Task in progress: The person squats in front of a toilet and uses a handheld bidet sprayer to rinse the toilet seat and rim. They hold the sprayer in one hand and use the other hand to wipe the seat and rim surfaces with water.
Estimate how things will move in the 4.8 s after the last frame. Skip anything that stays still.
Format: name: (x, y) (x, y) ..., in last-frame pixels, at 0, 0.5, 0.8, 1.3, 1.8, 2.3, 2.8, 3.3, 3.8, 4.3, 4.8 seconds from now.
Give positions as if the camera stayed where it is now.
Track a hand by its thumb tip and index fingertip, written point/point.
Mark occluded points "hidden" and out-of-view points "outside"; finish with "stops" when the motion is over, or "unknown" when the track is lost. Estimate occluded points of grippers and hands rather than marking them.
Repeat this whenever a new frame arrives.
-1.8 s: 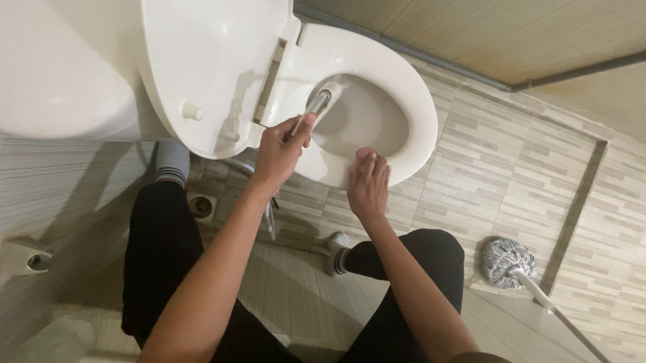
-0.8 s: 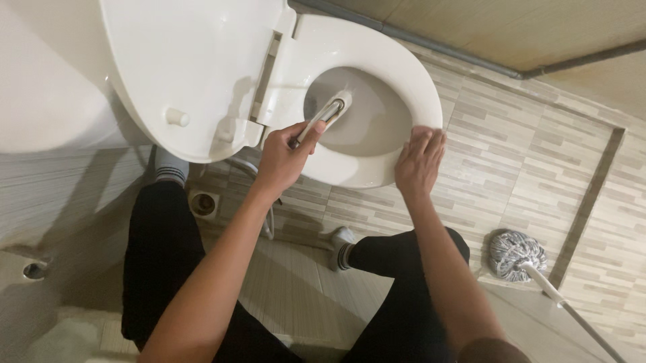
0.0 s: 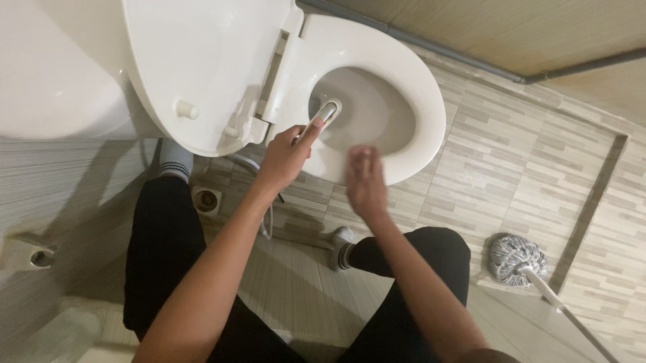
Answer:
white and chrome bidet sprayer: (320, 119) (306, 105) (266, 84) (261, 83) (292, 107) (294, 109) (312, 120) (311, 119) (311, 123) (332, 134) (315, 111)
left hand: (319, 122)/(313, 147) (305, 110)/(303, 131) (265, 89)/(274, 110) (260, 87)/(269, 112) (292, 112)/(289, 128) (296, 112)/(294, 131) (314, 128)/(307, 141) (314, 126)/(304, 141) (315, 127)/(307, 144) (331, 140)/(327, 158) (312, 122)/(316, 125)
right hand: (353, 171)/(354, 148) (417, 106)/(444, 93) (387, 61)/(413, 46) (281, 98)/(290, 66) (376, 165)/(382, 143) (307, 154)/(322, 130) (400, 160)/(416, 136) (387, 160)/(397, 138) (351, 163)/(355, 140) (402, 156)/(407, 138) (364, 166)/(369, 145)

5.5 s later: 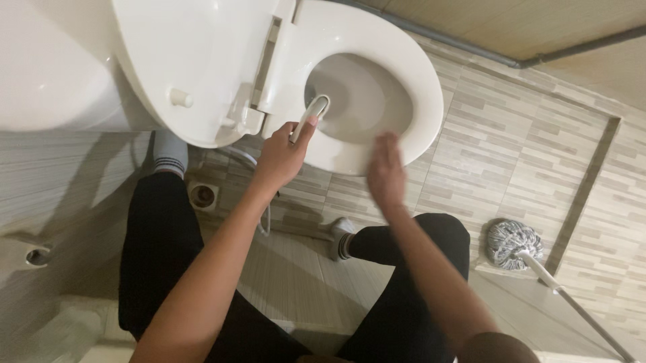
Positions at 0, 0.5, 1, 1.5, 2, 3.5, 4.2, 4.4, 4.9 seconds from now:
white and chrome bidet sprayer: (312, 115) (282, 106) (280, 105) (268, 97) (312, 111) (329, 114) (336, 114) (346, 118) (358, 117)
left hand: (314, 120)/(303, 134) (284, 109)/(278, 130) (281, 108)/(277, 131) (269, 99)/(265, 120) (316, 113)/(304, 134) (332, 117)/(317, 139) (340, 117)/(324, 139) (352, 120)/(332, 136) (366, 119)/(345, 137)
right hand: (382, 158)/(381, 135) (313, 142)/(316, 118) (340, 163)/(340, 137) (281, 110)/(286, 83) (372, 161)/(371, 137) (412, 135)/(416, 114) (407, 144)/(414, 122) (403, 143)/(411, 123) (406, 154)/(416, 133)

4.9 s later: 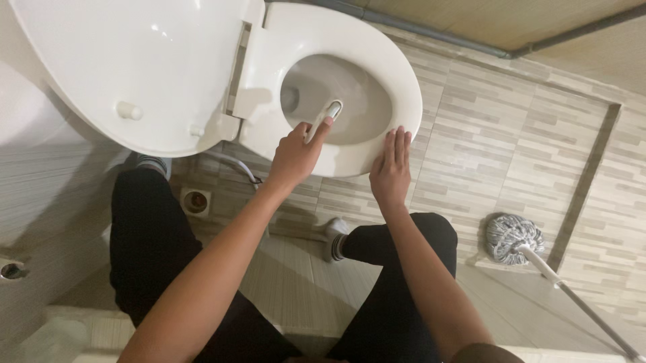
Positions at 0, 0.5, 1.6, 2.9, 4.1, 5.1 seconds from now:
white and chrome bidet sprayer: (326, 117) (338, 110) (347, 129) (354, 119) (340, 120) (283, 90)
left hand: (331, 120)/(317, 138) (342, 115)/(327, 130) (352, 138)/(336, 145) (359, 134)/(347, 140) (343, 130)/(337, 140) (278, 104)/(284, 120)
right hand: (384, 151)/(392, 129) (383, 143)/(394, 123) (380, 140)/(391, 120) (377, 138)/(387, 119) (383, 134)/(393, 115) (403, 70)/(420, 44)

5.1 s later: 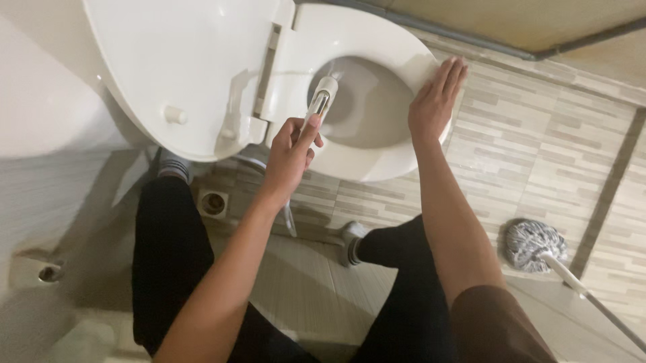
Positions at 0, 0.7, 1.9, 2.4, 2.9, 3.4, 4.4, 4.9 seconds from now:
white and chrome bidet sprayer: (319, 104) (301, 86) (316, 161) (308, 141) stops
left hand: (316, 117)/(317, 132) (298, 97)/(306, 116) (313, 176)/(319, 188) (307, 149)/(306, 169) (303, 138)/(303, 163) (308, 140)/(302, 160) (310, 140)/(307, 163) (311, 141)/(307, 165)
right hand: (431, 84)/(450, 59) (342, 45)/(343, 9) (403, 148)/(421, 124) (397, 153)/(409, 130) (355, 165)/(363, 141) (318, 157)/(326, 133) (400, 152)/(413, 129) (390, 165)/(404, 141)

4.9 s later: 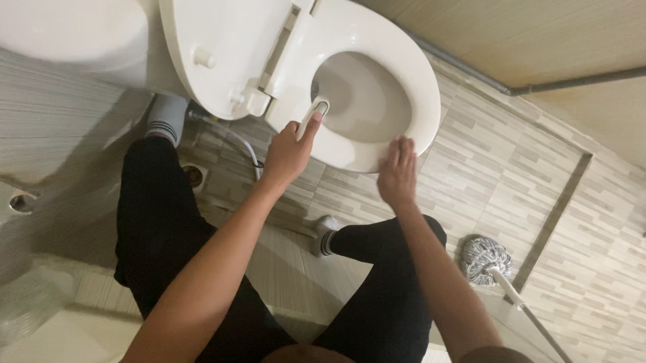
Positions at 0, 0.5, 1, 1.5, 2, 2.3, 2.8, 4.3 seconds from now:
right hand: (382, 158)/(398, 138) (326, 155)/(333, 134) (345, 148)/(359, 128) (347, 147)/(363, 126) (390, 148)/(402, 127) (346, 147)/(357, 125) (381, 141)/(393, 122) (322, 143)/(335, 123)

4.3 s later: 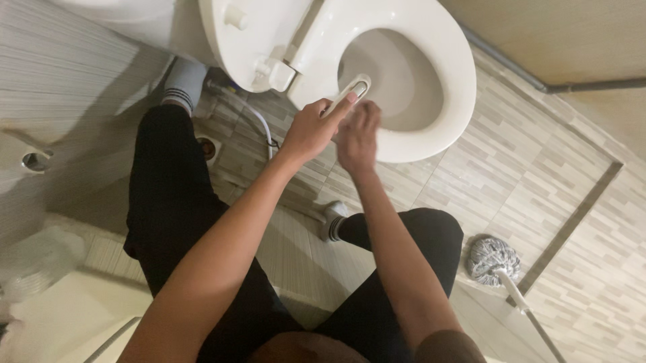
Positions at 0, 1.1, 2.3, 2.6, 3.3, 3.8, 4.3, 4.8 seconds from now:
white and chrome bidet sprayer: (348, 95) (347, 93) (319, 70) (305, 60) (349, 84) (373, 79) (346, 33) (332, 29)
left hand: (352, 99)/(337, 125) (351, 97)/(335, 126) (321, 71)/(317, 102) (309, 60)/(309, 90) (353, 84)/(341, 109) (378, 80)/(361, 102) (350, 33)/(338, 72) (335, 27)/(321, 69)
right hand: (344, 128)/(359, 109) (396, 144)/(409, 126) (326, 110)/(342, 88) (318, 80)/(344, 57) (381, 136)/(398, 116) (459, 119)/(484, 101) (442, 38)/(471, 15) (312, 81)/(328, 51)

